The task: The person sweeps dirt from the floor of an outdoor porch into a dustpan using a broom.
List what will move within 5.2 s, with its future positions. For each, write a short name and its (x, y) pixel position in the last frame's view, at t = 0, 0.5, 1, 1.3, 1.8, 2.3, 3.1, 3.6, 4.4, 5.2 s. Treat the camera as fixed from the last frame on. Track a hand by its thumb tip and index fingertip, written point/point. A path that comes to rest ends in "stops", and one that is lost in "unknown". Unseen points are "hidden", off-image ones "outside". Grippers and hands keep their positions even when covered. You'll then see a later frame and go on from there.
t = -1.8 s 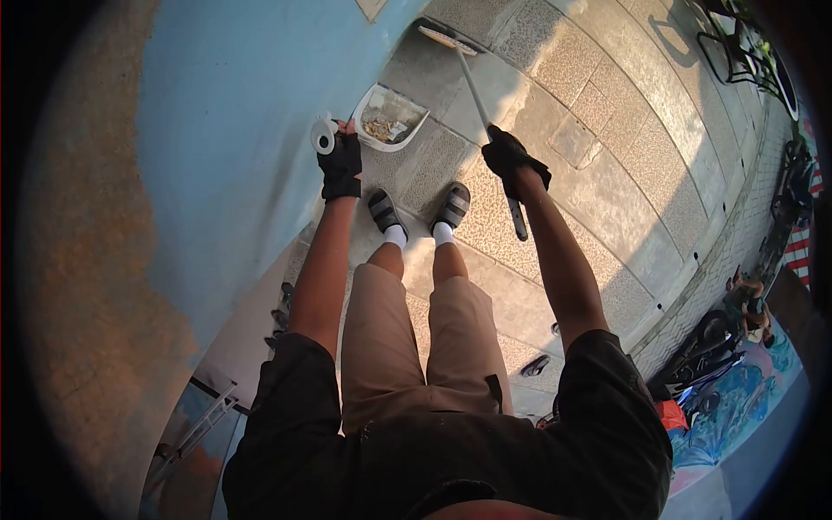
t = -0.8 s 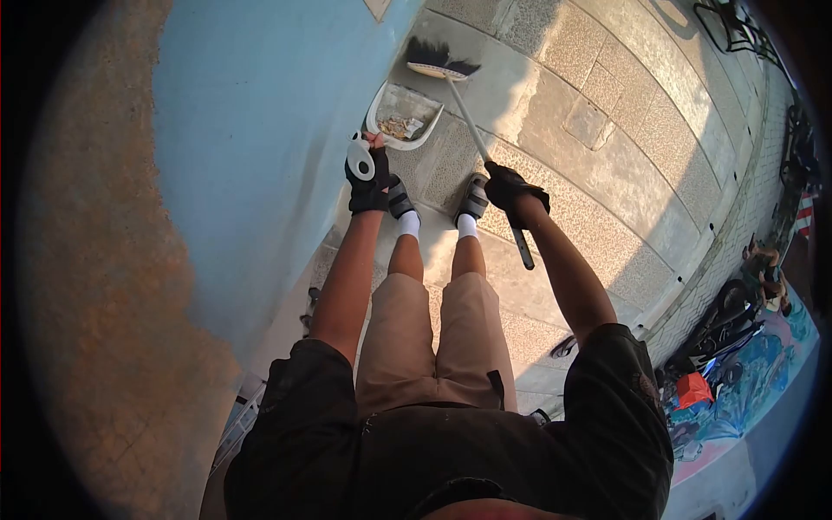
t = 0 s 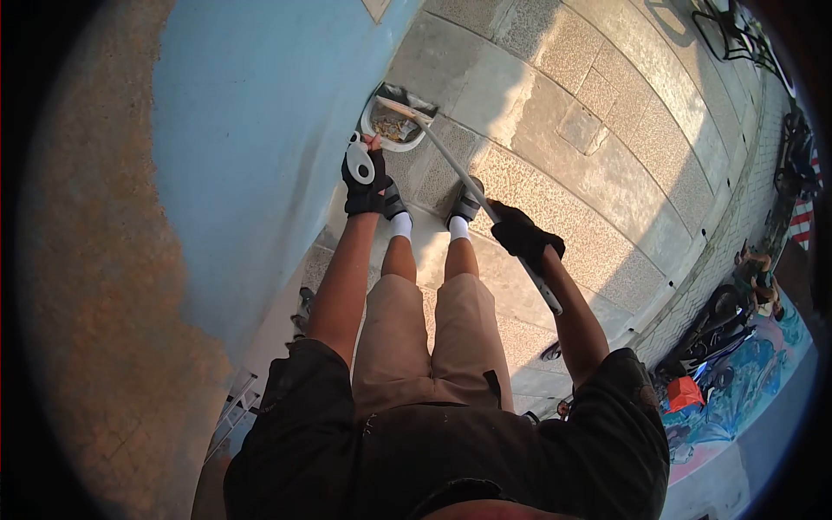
broom with grey handle and black bristles: (447, 155) (476, 98) (431, 170) (455, 135) (435, 164) (429, 167) (458, 162) (441, 179) (450, 168) (541, 177)
white long-handled dustpan: (393, 127) (395, 128) (388, 134) (390, 130) (391, 133) (392, 135) (387, 140) (394, 146) (397, 140) (449, 120)
left hand: (379, 138)/(374, 143) (369, 154)/(366, 160) (366, 150)/(362, 155) (365, 157)/(362, 163) (371, 157)/(366, 162) (374, 163)/(370, 169) (371, 182)/(369, 185) (378, 184)/(378, 187) (362, 185)/(358, 189) (372, 177)/(371, 183)
right hand: (499, 224)/(492, 196) (474, 151)/(470, 149) (471, 239)/(469, 219) (483, 228)/(484, 208) (473, 246)/(473, 222) (462, 237)/(459, 215) (508, 243)/(509, 219) (493, 244)/(490, 224) (488, 251)/(487, 225) (543, 255)/(550, 236)

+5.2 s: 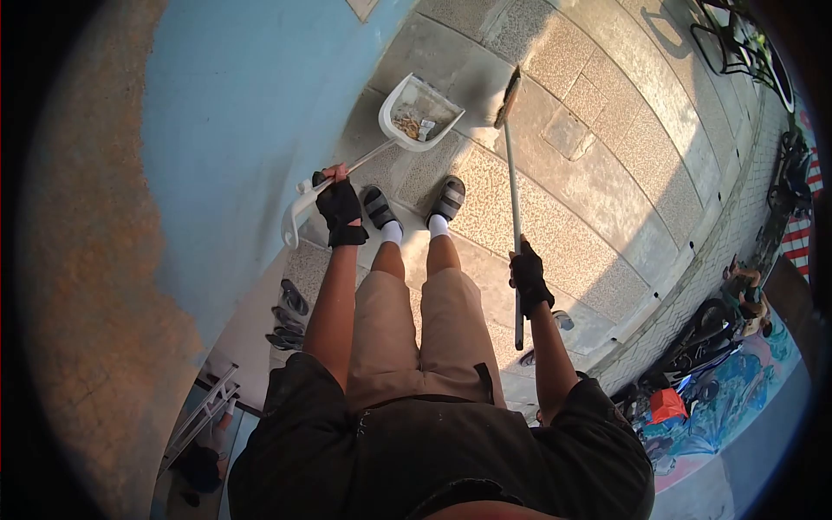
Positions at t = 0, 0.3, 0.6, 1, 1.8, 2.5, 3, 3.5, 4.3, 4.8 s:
broom with grey handle and black bristles: (512, 175) (511, 178) (506, 196) (461, 171) (418, 157) (415, 180) (434, 137) (439, 110) (425, 134) (421, 135)
white long-handled dustpan: (417, 114) (387, 147) (365, 164) (362, 167) (351, 168) (348, 166) (344, 185) (359, 175) stops
left hand: (340, 167)/(339, 173) (310, 212)/(309, 212) (307, 228)/(308, 227) (307, 230)/(305, 228) (307, 236)/(307, 233) (304, 243)/(305, 241) (323, 265)/(323, 262) (329, 262)/(328, 259) (331, 253)/(330, 251) (331, 252)/(331, 250)
right hand: (512, 254)/(521, 235) (514, 266)/(523, 249) (488, 256)/(493, 246) (454, 265)/(466, 244) (399, 240)/(414, 220) (488, 236)/(479, 219) (493, 156)/(486, 150) (494, 141)/(494, 142) (488, 152)/(483, 143) (492, 164)/(490, 159)

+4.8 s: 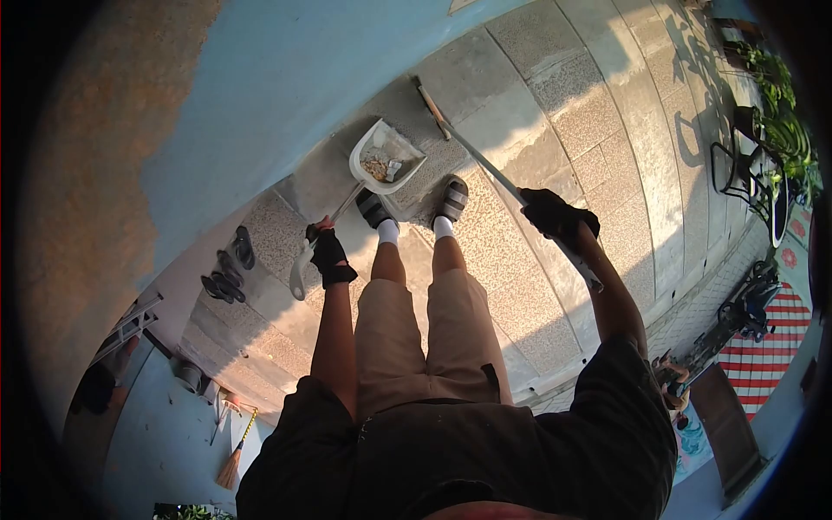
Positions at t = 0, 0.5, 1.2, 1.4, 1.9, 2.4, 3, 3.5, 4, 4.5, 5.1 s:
broom with grey handle and black bristles: (478, 157) (465, 147) (482, 135) (468, 136) (470, 144) (468, 145) (471, 126) (470, 127) (473, 117) (478, 116) (518, 64)
white long-handled dustpan: (385, 157) (384, 156) (378, 155) (380, 154) (378, 156) (371, 163) (388, 155) (408, 152) (396, 157) (378, 143) (400, 105)
left hand: (327, 227)/(328, 225) (326, 223)/(328, 223) (324, 226)/(326, 224) (325, 228)/(326, 225) (327, 238)/(327, 235) (328, 240)/(330, 240) (358, 238)/(358, 235) (367, 236)/(367, 231) (360, 236)/(357, 228) (336, 207)/(337, 203) (373, 100)/(369, 100)
right hand: (532, 212)/(528, 205) (514, 209)/(510, 195) (541, 178)/(529, 179) (516, 159)/(513, 166) (513, 172)/(520, 174) (513, 176)/(518, 180) (531, 163)/(531, 162) (526, 163)/(525, 163) (526, 154)/(525, 156) (527, 160)/(525, 162) (544, 108)/(543, 110)

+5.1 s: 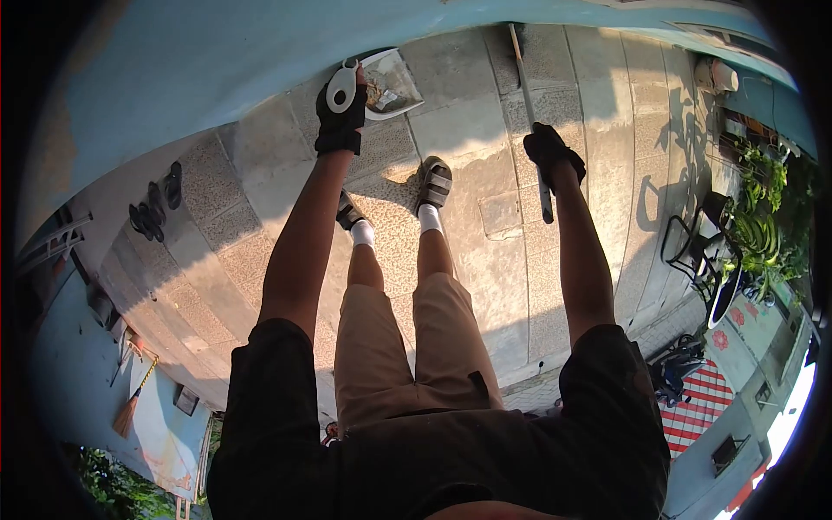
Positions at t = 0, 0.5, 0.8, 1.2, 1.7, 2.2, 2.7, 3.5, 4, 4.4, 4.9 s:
broom with grey handle and black bristles: (525, 88) (490, 127) (506, 95) (455, 139) (493, 106) (442, 153) (485, 145) (467, 118) (441, 148) (485, 113) (427, 157)
left hand: (359, 72)/(356, 71) (379, 42)/(370, 40) (382, 43)/(367, 48) (390, 45)/(376, 47) (386, 56)/(371, 58) (398, 64)/(383, 64) (368, 78)/(358, 81) (372, 69)/(357, 72) (390, 80)/(376, 78) (363, 80)/(350, 79) (359, 74)/(348, 74)
right hand: (533, 141)/(530, 142) (518, 196)/(517, 178) (506, 162)/(508, 155) (478, 215)/(482, 198) (491, 164)/(494, 162) (489, 248)/(489, 212) (504, 198)/(498, 202) (474, 148)/(472, 159) (479, 194)/(472, 195) (489, 152)/(488, 154) (464, 209)/(459, 200)

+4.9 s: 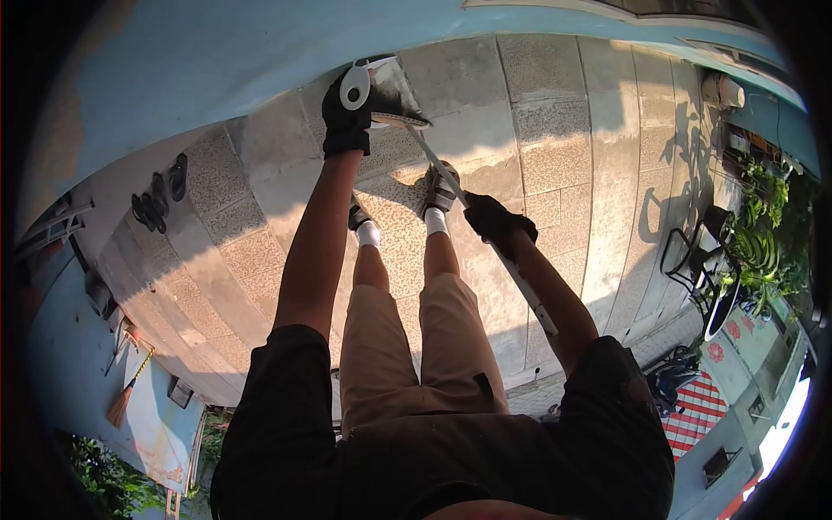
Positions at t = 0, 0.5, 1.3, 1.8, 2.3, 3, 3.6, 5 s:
broom with grey handle and black bristles: (435, 161) (438, 145) (392, 153) (427, 123) (437, 133) (446, 154) (406, 154) (338, 238)
white long-handled dustpan: (389, 91) (380, 95) (341, 111) (339, 115) (340, 114) (337, 115) (308, 162) (251, 272)
left hand: (372, 74)/(361, 73) (380, 86)/(369, 88) (322, 95)/(313, 100) (325, 106)/(316, 107) (335, 110)/(324, 114) (317, 121)/(310, 126) (230, 256)/(231, 257) (263, 366)/(257, 366)
right hand: (470, 215)/(465, 206) (460, 203)/(456, 199) (426, 195)/(422, 185) (435, 178)/(434, 171) (444, 195)/(440, 183) (446, 217)/(453, 197) (438, 214)/(435, 210) (381, 242)/(385, 246)

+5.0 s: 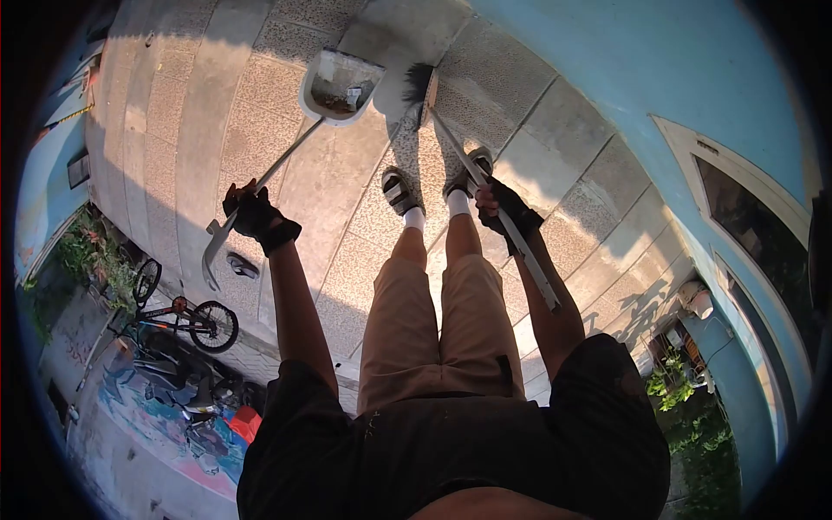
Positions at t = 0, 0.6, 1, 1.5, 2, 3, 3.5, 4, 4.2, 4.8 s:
broom with grey handle and black bristles: (455, 146) (484, 118) (461, 147) (481, 133) (509, 101) (483, 117) (472, 101) (484, 89) (452, 104) (449, 100)
white long-handled dustpan: (341, 87) (362, 81) (371, 79) (373, 77) (386, 57) (403, 27) (410, 26) (391, 29) stops
left hand: (243, 192)/(233, 185) (257, 179)/(247, 171) (271, 165)/(259, 160) (278, 149)/(270, 142) (278, 123)/(272, 115) (307, 50)/(303, 47) (329, 34)/(333, 27) (301, 50)/(308, 44) (306, 43)/(315, 40) (311, 45)/(316, 43)
right hand: (490, 184)/(491, 190) (517, 153)/(522, 159) (506, 162)/(511, 166) (524, 162)/(529, 168) (542, 130)/(545, 134) (502, 155)/(495, 168) (493, 115)/(487, 118) (498, 119)/(495, 130) (470, 137)/(467, 150) (460, 136)/(449, 152)

